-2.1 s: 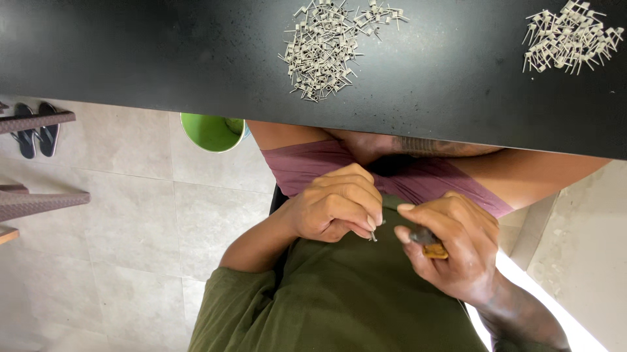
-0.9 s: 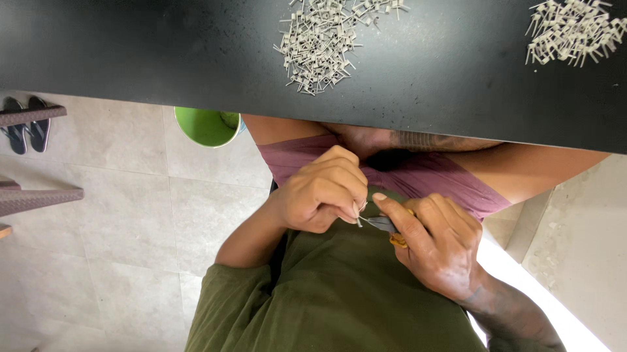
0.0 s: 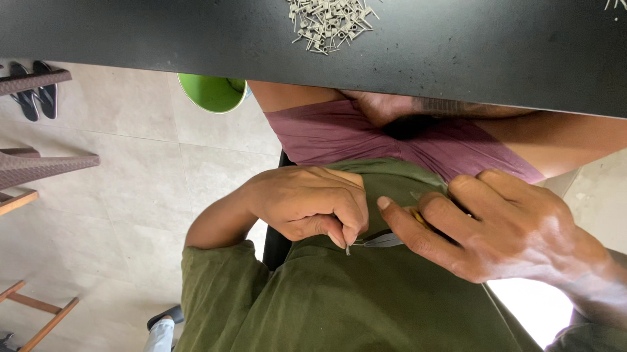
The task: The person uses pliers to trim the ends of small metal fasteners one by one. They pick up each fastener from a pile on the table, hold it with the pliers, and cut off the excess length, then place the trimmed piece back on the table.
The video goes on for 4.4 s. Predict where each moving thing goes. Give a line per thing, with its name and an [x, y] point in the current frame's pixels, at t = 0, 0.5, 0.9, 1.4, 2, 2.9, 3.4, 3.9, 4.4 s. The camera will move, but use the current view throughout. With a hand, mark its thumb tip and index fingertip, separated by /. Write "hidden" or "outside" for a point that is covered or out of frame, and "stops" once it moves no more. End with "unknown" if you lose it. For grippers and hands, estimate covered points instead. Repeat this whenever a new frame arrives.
pliers with yellow and black handles: [404, 233] [483, 216] [398, 178] [393, 175] [398, 178] [495, 176] outside [563, 41] outside
awl with yellow handle: [347, 247] [342, 147] [372, 145] [371, 146] [370, 146] [379, 161] [404, 166] [419, 169] [412, 167]
small two-pronged metal fastener: [353, 244] [365, 137] [380, 149] [378, 149] [380, 149] [393, 169] [552, 26] hidden hidden
left hand: [344, 237]/[351, 240] [366, 129]/[358, 144] [372, 142]/[361, 152] [370, 143]/[358, 151] [368, 145]/[356, 148] [392, 156]/[375, 163] [450, 27]/outside [413, 168]/[412, 174] [411, 170]/[406, 173]
right hand: [406, 197]/[390, 198] [452, 210]/[451, 188] [379, 184]/[378, 161] [375, 180]/[374, 163] [378, 180]/[379, 163] [464, 182]/[467, 149] outside [566, 14]/[558, 8] outside

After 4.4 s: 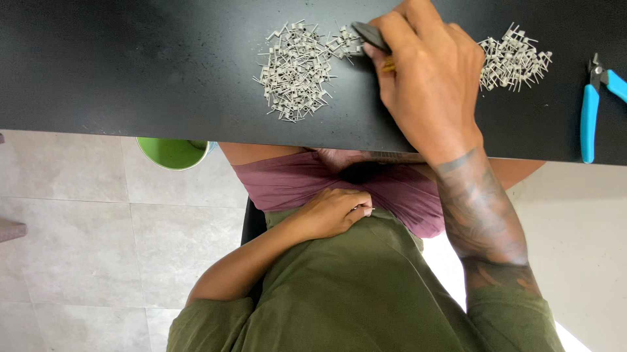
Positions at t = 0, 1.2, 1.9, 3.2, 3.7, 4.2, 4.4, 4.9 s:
pliers with yellow and black handles: [382, 49] [464, 217] [390, 210] [382, 213] [392, 215] [392, 217] [391, 216] [387, 224]
awl with yellow handle: [368, 208] [381, 216] [335, 198] [358, 179] [339, 204] [363, 192] [361, 195] [329, 210]
small two-pronged metal fastener: hidden [421, 208] [359, 186] [360, 184] [369, 195] [368, 194] [369, 194] [367, 203]
left hand: [368, 211]/[365, 214] [400, 227]/[417, 195] [354, 200]/[358, 186] [332, 188]/[353, 181] [353, 199]/[358, 198] [351, 200]/[361, 191] [352, 198]/[357, 202] [358, 199]/[353, 212]
right hand: [375, 44]/[386, 40] [417, 211]/[428, 207] [373, 214]/[371, 194] [364, 215]/[364, 197] [373, 216]/[369, 203] [372, 219]/[368, 205] [372, 218]/[369, 203] [368, 228]/[366, 212]

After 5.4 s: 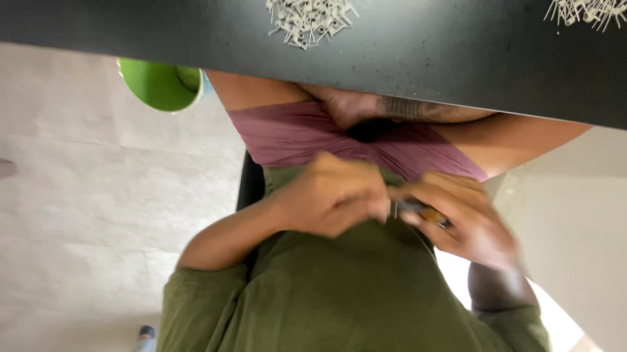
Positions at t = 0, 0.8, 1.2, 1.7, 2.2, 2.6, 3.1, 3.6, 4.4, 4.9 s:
pliers with yellow and black handles: [426, 211] [428, 215] [413, 183] [414, 177] [423, 179] [422, 178] [427, 167] [432, 196] [397, 197] [398, 196]
awl with yellow handle: hidden hidden hidden [361, 156] [366, 178] [372, 171] [382, 155] [385, 174] [344, 200] [351, 202]
small two-pronged metal fastener: [395, 207] [395, 171] [395, 153] [394, 147] [393, 157] [391, 154] [391, 139] [388, 175] [346, 197] [348, 202]
left hand: [386, 205]/[381, 218] [406, 257]/[365, 262] [389, 144]/[399, 163] [389, 139]/[393, 159] [388, 144]/[390, 185] [387, 141]/[392, 176] [381, 148]/[387, 137] [371, 170]/[372, 163] [333, 188]/[341, 191] [343, 189]/[346, 194]
right hand: [401, 217]/[391, 197] [402, 196]/[404, 197] [392, 178]/[391, 152] [393, 170]/[392, 156] [402, 173]/[396, 161] [404, 171]/[398, 161] [414, 158]/[407, 148] [439, 166]/[408, 151] [411, 184]/[380, 155] [404, 172]/[377, 159]

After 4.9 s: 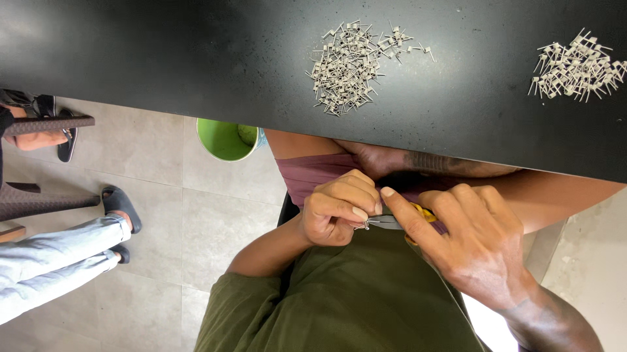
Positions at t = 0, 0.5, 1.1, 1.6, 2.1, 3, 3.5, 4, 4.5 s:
pliers with yellow and black handles: [404, 222] [405, 223] [424, 229] [404, 233] [401, 232] [390, 251] [395, 255] [446, 241] [394, 221]
awl with yellow handle: [366, 226] [372, 227] [372, 226] [371, 225] [370, 224] [349, 256] [352, 266] [352, 194] [373, 190]
small two-pronged metal fastener: [363, 225] [369, 227] [370, 226] [372, 221] [371, 221] [352, 253] [357, 262] [371, 185] [379, 195]
left hand: [360, 215]/[362, 219] [367, 217]/[367, 219] [375, 211]/[371, 225] [371, 217]/[366, 217] [369, 218]/[366, 217] [346, 245]/[348, 247] [353, 255]/[352, 258] [374, 179]/[367, 190] [373, 186]/[363, 193]
right hand: [409, 202]/[387, 191] [407, 206]/[389, 192] [427, 233]/[410, 192] [414, 218]/[393, 198] [405, 221]/[390, 198] [404, 222]/[377, 223] [404, 223]/[383, 224] [419, 239]/[419, 220] [377, 224]/[378, 205]

